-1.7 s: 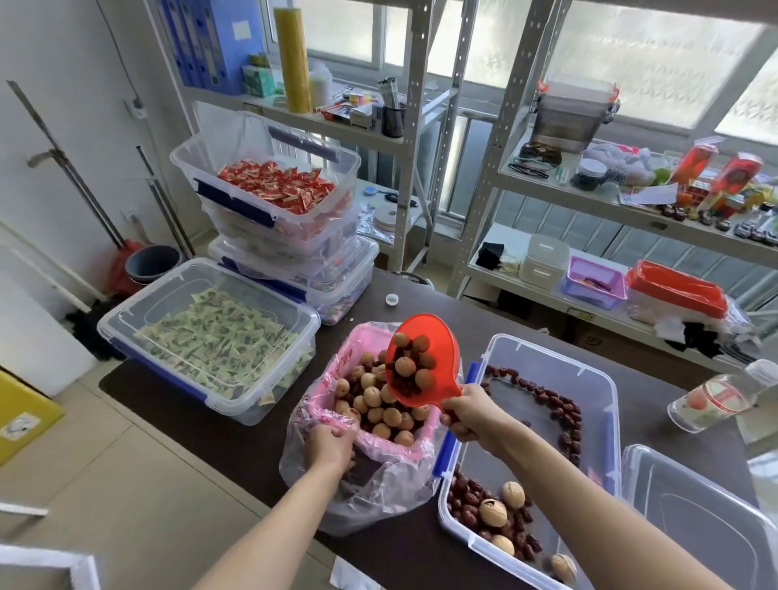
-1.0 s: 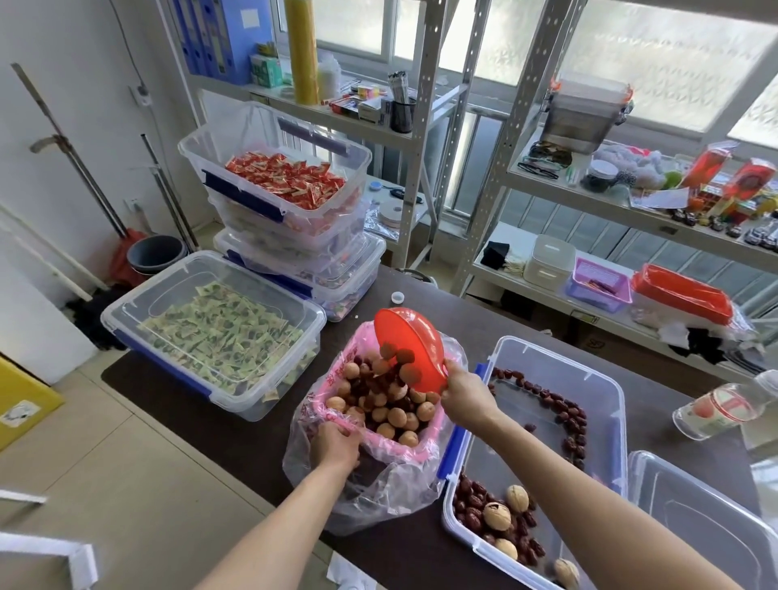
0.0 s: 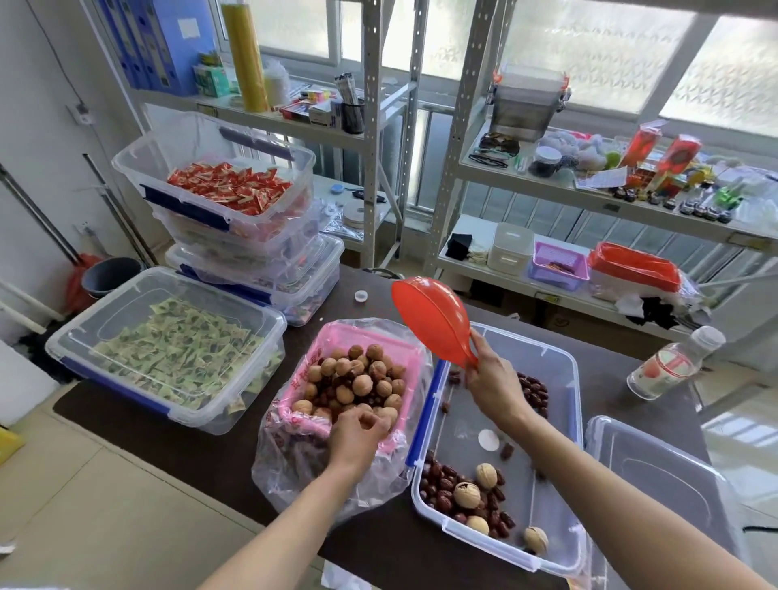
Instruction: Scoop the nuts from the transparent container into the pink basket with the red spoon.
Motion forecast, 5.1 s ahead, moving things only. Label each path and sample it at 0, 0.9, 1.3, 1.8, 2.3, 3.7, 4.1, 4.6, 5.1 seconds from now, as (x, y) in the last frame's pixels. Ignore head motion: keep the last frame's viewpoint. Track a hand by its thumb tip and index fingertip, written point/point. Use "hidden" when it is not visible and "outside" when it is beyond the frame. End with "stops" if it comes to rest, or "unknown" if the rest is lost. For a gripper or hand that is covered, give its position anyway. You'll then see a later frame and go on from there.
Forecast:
red plastic scoop: (434, 320) (506, 421) (498, 469) (483, 474) (488, 475) (432, 351) (405, 355) (389, 353) (379, 347)
left hand: (392, 417)/(387, 427) (431, 456)/(421, 456) (430, 460)/(424, 467) (428, 463)/(423, 471) (427, 464)/(420, 472) (365, 425)/(363, 431) (327, 427)/(330, 435) (327, 432)/(327, 447) (329, 427)/(327, 444)
right hand: (471, 363)/(464, 323) (575, 446)/(554, 433) (563, 489)/(547, 482) (533, 503)/(528, 514) (521, 517)/(522, 523) (461, 389)/(461, 393) (436, 389)/(433, 391) (433, 378)/(427, 392) (426, 372)/(418, 381)

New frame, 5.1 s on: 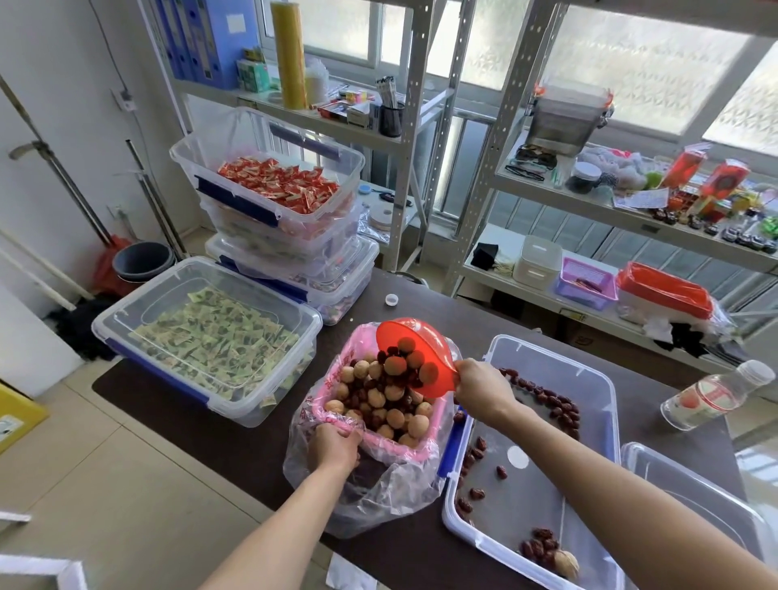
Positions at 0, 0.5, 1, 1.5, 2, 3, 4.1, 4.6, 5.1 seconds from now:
red plastic scoop: (418, 354) (405, 347) (401, 334) (418, 324) (507, 329) (533, 440) (549, 522) (553, 528) (544, 522)
left hand: (359, 430)/(357, 447) (358, 432)/(358, 444) (358, 435)/(361, 449) (362, 424)/(361, 444) (448, 439)/(440, 450) (463, 464)/(454, 472) (457, 467)/(453, 482) stops
right hand: (465, 384)/(456, 392) (465, 370)/(448, 369) (460, 356)/(441, 335) (473, 349)/(459, 320) (554, 369)/(543, 339) (606, 485)/(585, 451) (594, 492)/(583, 489) (580, 477)/(566, 476) (607, 507)/(621, 528)

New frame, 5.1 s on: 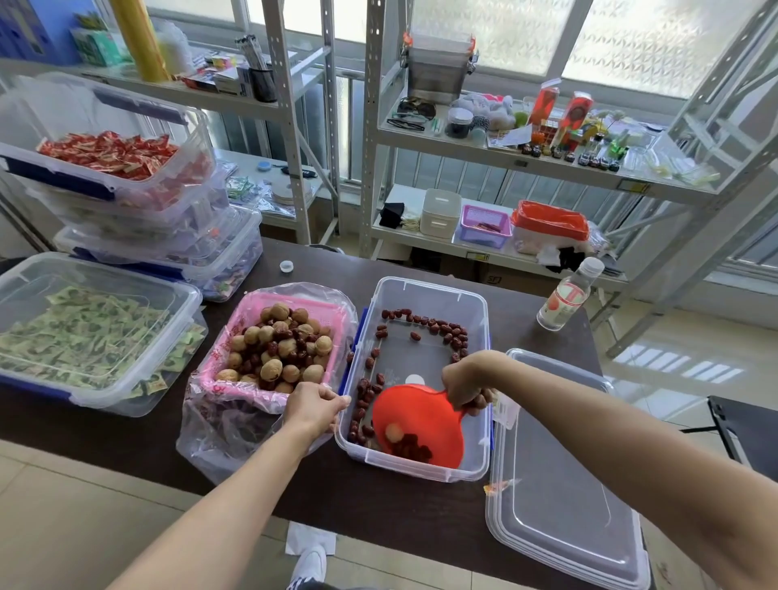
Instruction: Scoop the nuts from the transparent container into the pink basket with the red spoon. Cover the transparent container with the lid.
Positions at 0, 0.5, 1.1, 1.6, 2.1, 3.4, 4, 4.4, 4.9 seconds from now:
red plastic scoop: (419, 425) (398, 407) (411, 365) (386, 297) (305, 305) (421, 283) (433, 360) stops
left hand: (347, 400)/(342, 413) (349, 400)/(343, 412) (349, 400)/(343, 411) (332, 383)/(329, 396) (270, 378)/(270, 386) (324, 358)/(329, 364) (368, 378)/(374, 383) (371, 378)/(376, 383) (394, 376)/(400, 381)
right hand: (470, 399)/(477, 411) (444, 406)/(434, 413) (445, 393)/(433, 401) (421, 323)/(418, 332) (351, 330)/(342, 338) (429, 319)/(423, 331) (430, 390)/(422, 403) (420, 397)/(418, 415) (418, 397)/(426, 408)

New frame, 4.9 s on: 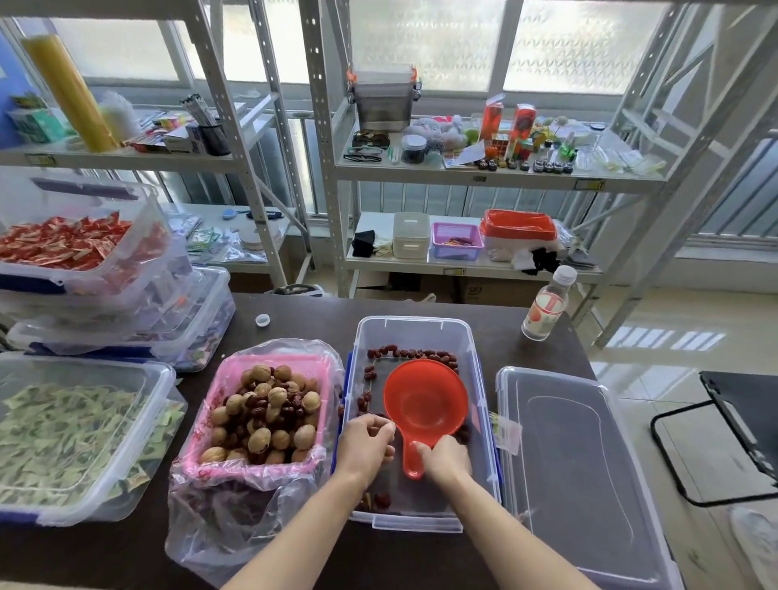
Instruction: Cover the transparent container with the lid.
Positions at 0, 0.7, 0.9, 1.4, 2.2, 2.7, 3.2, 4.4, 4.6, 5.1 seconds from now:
transparent container lid: (574, 472) (574, 472) (574, 472) (586, 477) (590, 472) (577, 399) (462, 391) (413, 410) stops
left hand: (389, 426)/(396, 431) (497, 420)/(500, 428) (534, 432)/(534, 437) (541, 468)/(502, 444) (538, 477)/(509, 454) (517, 410)/(492, 383) (401, 384)/(392, 385) (356, 392)/(347, 394) (353, 394)/(346, 395) (353, 401)/(345, 397)
right hand: (418, 440)/(429, 449) (543, 395)/(541, 392) (601, 410)/(601, 405) (650, 488)/(665, 485) (649, 477)/(662, 486) (639, 395)/(657, 406) (517, 364)/(533, 369) (470, 388)/(488, 394) stops

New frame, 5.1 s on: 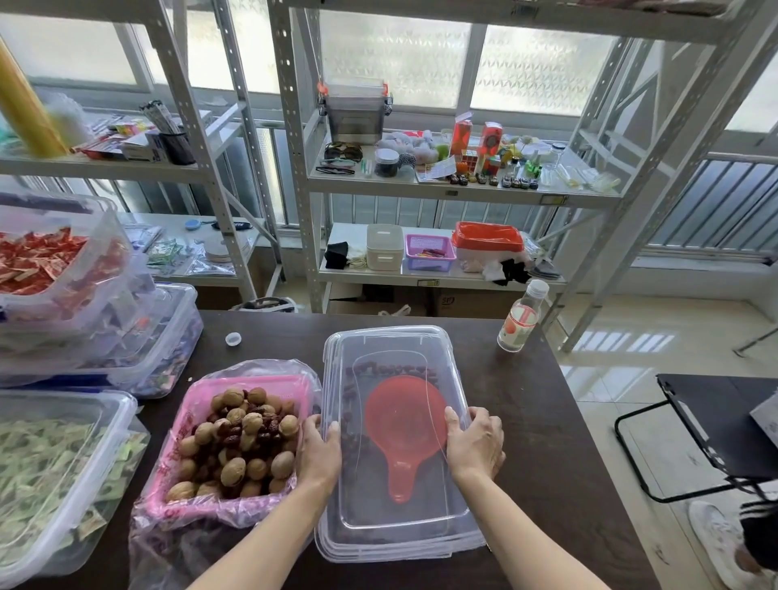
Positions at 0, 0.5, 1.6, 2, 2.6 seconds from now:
right hand: (452, 407)/(468, 414) (453, 409)/(470, 416) (455, 407)/(467, 425) (455, 408)/(470, 438) (450, 419)/(481, 411)

